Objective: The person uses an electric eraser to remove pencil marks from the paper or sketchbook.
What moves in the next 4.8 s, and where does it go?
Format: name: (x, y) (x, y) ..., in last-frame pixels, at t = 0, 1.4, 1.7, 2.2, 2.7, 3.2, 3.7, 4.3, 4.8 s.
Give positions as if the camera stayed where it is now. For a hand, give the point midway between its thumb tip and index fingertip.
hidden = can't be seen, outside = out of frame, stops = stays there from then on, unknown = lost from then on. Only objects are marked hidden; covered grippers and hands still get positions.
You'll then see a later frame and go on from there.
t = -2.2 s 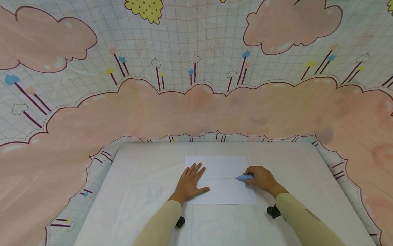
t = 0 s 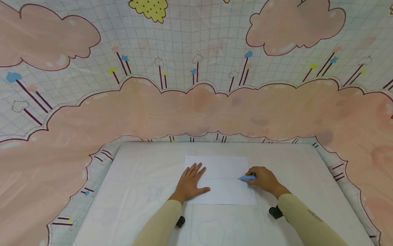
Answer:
blue electric eraser: (248, 178) (240, 177) (239, 178) (243, 178) (240, 177) (245, 177) (241, 177) (247, 178) (243, 177)
right hand: (242, 179) (234, 179) (233, 179) (238, 179) (234, 178) (239, 178) (236, 179) (241, 179) (237, 179)

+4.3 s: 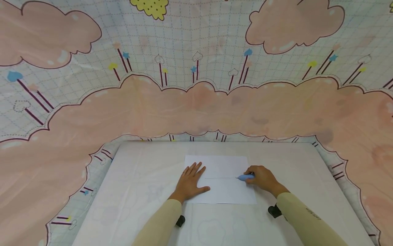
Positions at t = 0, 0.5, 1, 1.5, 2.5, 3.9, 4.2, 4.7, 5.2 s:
blue electric eraser: (246, 177) (243, 176) (240, 177) (237, 177) (241, 178) (237, 176) (239, 176) (240, 177) (236, 177)
right hand: (241, 178) (237, 178) (235, 178) (232, 177) (235, 179) (231, 177) (234, 178) (234, 178) (231, 177)

